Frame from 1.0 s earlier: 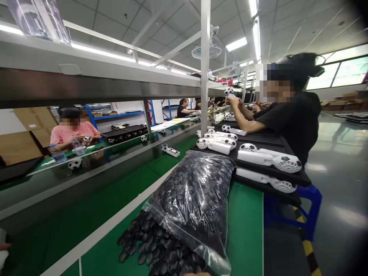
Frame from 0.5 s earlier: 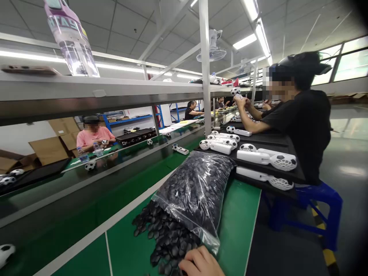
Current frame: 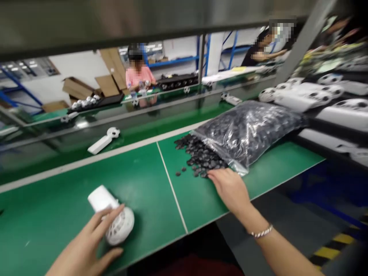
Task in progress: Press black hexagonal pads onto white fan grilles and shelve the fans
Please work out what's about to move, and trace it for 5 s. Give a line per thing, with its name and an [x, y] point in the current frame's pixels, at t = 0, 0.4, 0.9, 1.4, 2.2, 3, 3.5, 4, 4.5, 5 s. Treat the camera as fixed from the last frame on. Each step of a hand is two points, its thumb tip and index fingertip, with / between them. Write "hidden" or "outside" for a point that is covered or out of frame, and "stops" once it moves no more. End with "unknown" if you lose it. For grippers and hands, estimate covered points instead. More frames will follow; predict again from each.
white handheld soccer-ball fan: hidden [126, 226] [142, 235] [146, 236] [146, 238] [146, 237] [143, 242] [141, 218] stops
black hexagonal pad: hidden [206, 179] [189, 203] [172, 226] [167, 235] [168, 230] [167, 233] [154, 233] [154, 235] [152, 237]
black hexagonal pad: hidden hidden hidden hidden hidden hidden [200, 179] [195, 173] [173, 227] [163, 240]
right hand: [210, 176]/[208, 175] [206, 182]/[203, 175] [190, 204]/[189, 201] [178, 228]/[172, 226] [171, 232]/[168, 214] [170, 231]/[169, 201] [201, 180]/[201, 179] [195, 176]/[195, 172] [177, 226]/[171, 226] [170, 236]/[162, 239]

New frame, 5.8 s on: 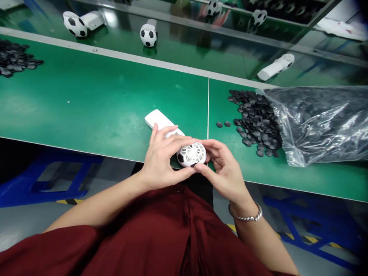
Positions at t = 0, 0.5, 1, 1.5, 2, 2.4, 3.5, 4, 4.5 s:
white handheld soccer-ball fan: [176, 139] [176, 138] [179, 139] [183, 141] [188, 142] stops
black hexagonal pad: [194, 165] [195, 166] [193, 168] [190, 170] [183, 171] [181, 170] [178, 168] stops
black hexagonal pad: hidden hidden [246, 140] [227, 154] [199, 172] [199, 170] [196, 169] stops
left hand: [195, 166]/[196, 143] [196, 168]/[196, 142] [194, 168]/[197, 144] [192, 174]/[199, 147] [190, 179]/[203, 152] [200, 177]/[202, 154] [192, 172]/[200, 153] stops
right hand: [195, 165]/[202, 142] [261, 140]/[259, 141] [246, 140]/[248, 138] [231, 155]/[228, 153] [206, 172]/[204, 175] [201, 169]/[204, 167] unknown

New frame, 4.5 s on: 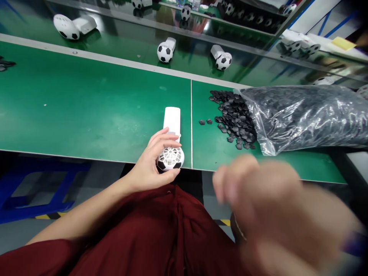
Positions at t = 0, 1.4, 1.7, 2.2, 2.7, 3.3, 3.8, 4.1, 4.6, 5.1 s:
white handheld soccer-ball fan: [171, 140] [169, 143] [170, 141] [170, 142] [170, 143] [168, 142] [166, 137] [167, 141] [168, 140] [163, 149]
black hexagonal pad: [178, 165] [145, 160] [145, 159] [145, 160] [146, 161] [146, 159] [141, 149] [143, 158] [144, 157] hidden
black hexagonal pad: [202, 122] [170, 158] [166, 154] [162, 157] [163, 158] [162, 157] [158, 147] [160, 156] [160, 155] hidden
left hand: [175, 169]/[182, 149] [148, 165]/[165, 144] [157, 163]/[166, 141] [160, 161]/[165, 143] [159, 162]/[165, 144] [161, 164]/[162, 137] [159, 156]/[152, 128] [158, 163]/[153, 127] [149, 164]/[153, 132] [141, 150]/[147, 141]
right hand: [206, 193]/[203, 183] [172, 159]/[171, 159] [170, 160]/[164, 160] [167, 157]/[161, 158] [164, 157]/[167, 155] [179, 148]/[183, 148] [195, 145]/[197, 147] [194, 146]/[195, 148] [194, 146]/[195, 149] [181, 157]/[183, 134]

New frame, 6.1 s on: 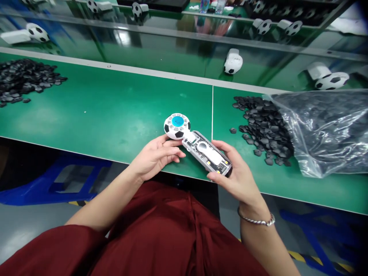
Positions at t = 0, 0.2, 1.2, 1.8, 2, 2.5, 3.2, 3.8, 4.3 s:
left hand: [180, 150]/[183, 138] [181, 152]/[182, 137] [182, 152]/[181, 137] [177, 143]/[177, 135] [177, 144]/[176, 134] [176, 143]/[177, 134] [176, 144]/[177, 134] [172, 141]/[172, 134] [172, 143]/[174, 133]
right hand: [205, 173]/[211, 142] [198, 187]/[206, 145] [197, 181]/[203, 146] stops

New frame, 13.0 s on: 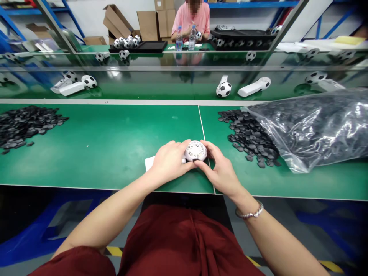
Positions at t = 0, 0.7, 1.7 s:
white handheld soccer-ball fan: [178, 156] [178, 158] [186, 154]
black hexagonal pad: [194, 161] hidden [191, 168]
black hexagonal pad: hidden [251, 158] [207, 177]
left hand: [197, 162]/[191, 142] [188, 160]/[197, 144] [206, 180]/[202, 152]
right hand: [196, 162]/[201, 142] [254, 159]/[251, 159] [216, 178]/[206, 177]

